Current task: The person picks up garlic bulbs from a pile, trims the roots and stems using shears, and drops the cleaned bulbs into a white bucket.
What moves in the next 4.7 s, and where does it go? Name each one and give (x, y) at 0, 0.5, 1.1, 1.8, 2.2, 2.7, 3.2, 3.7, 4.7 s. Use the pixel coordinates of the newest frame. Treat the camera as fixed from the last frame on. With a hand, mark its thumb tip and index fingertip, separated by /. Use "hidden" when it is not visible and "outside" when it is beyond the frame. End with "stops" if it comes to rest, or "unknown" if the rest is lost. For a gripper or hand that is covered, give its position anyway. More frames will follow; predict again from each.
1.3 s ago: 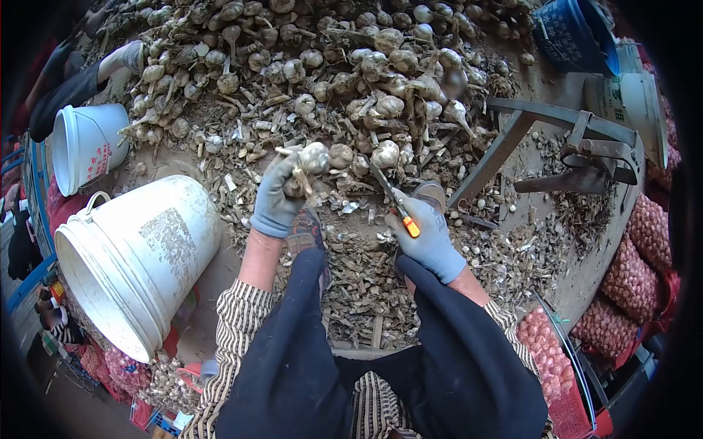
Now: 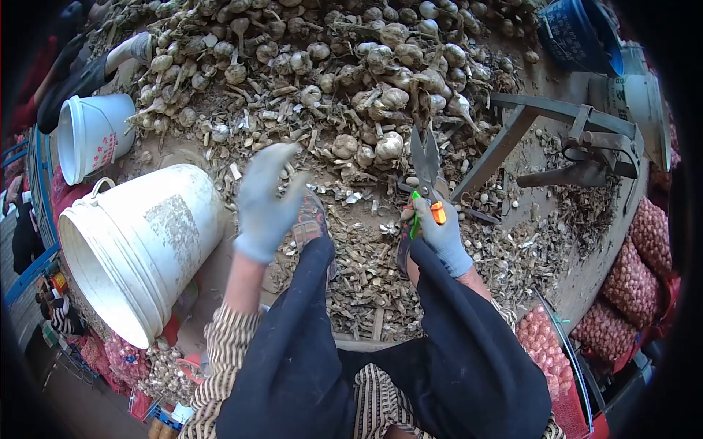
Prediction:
shears with orange and green handles: (427, 189) (405, 197) (386, 207) (423, 198) (412, 202) (383, 207) (373, 216) (413, 202) (395, 203)
tan garlic bulb: (345, 146) (313, 147) (337, 194) (311, 194) (299, 194) (316, 216) (308, 237) hidden hidden
white garlic bulb: (366, 156) (366, 156) (366, 156) (362, 159) (315, 157) (329, 189) (316, 200) (117, 304) hidden
left hand: (300, 175)/(294, 146) (322, 156)/(323, 143) (350, 218)/(338, 184) (368, 161)/(357, 148) (312, 170)/(313, 149) (321, 189)/(328, 156) (319, 211)/(288, 156) (120, 298)/(84, 286) (353, 194)/(349, 177)
right hand: (416, 199)/(410, 182) (397, 213)/(401, 182) (402, 221)/(391, 180) (410, 208)/(406, 187) (404, 216)/(400, 193) (379, 222)/(381, 193) (370, 232)/(362, 201) (403, 216)/(394, 195) (398, 218)/(400, 184)

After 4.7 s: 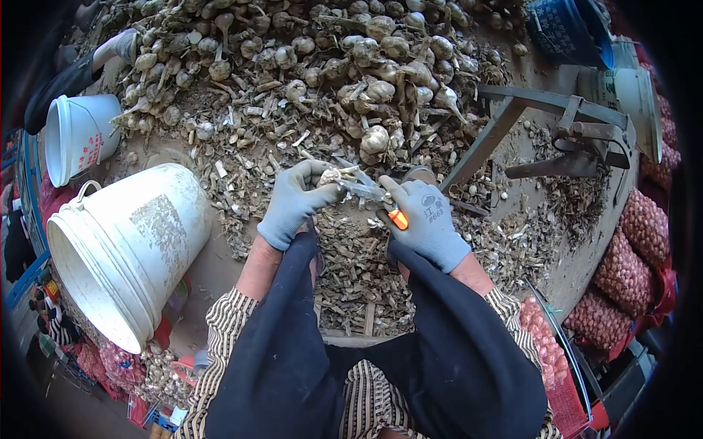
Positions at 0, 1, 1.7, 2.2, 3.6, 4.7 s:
shears with orange and green handles: (382, 196) (426, 191) (403, 191) (389, 199) (426, 192) (428, 195)
large garlic bulb: (375, 139) (375, 139) (347, 171) (336, 189) hidden hidden
dirty garlic bulb: (351, 126) (351, 126) (351, 126) (351, 126) hidden (321, 195)
left hand: (339, 188)/(335, 171) (307, 178)/(310, 170) (366, 179)/(351, 165) (356, 196)/(348, 185) (355, 145)/(345, 116) (323, 163)/(338, 155)
right hand: (386, 212)/(387, 177) (412, 200)/(405, 182) (407, 206)/(410, 169) (390, 210)/(387, 180) (416, 208)/(415, 193) (427, 209)/(435, 187)

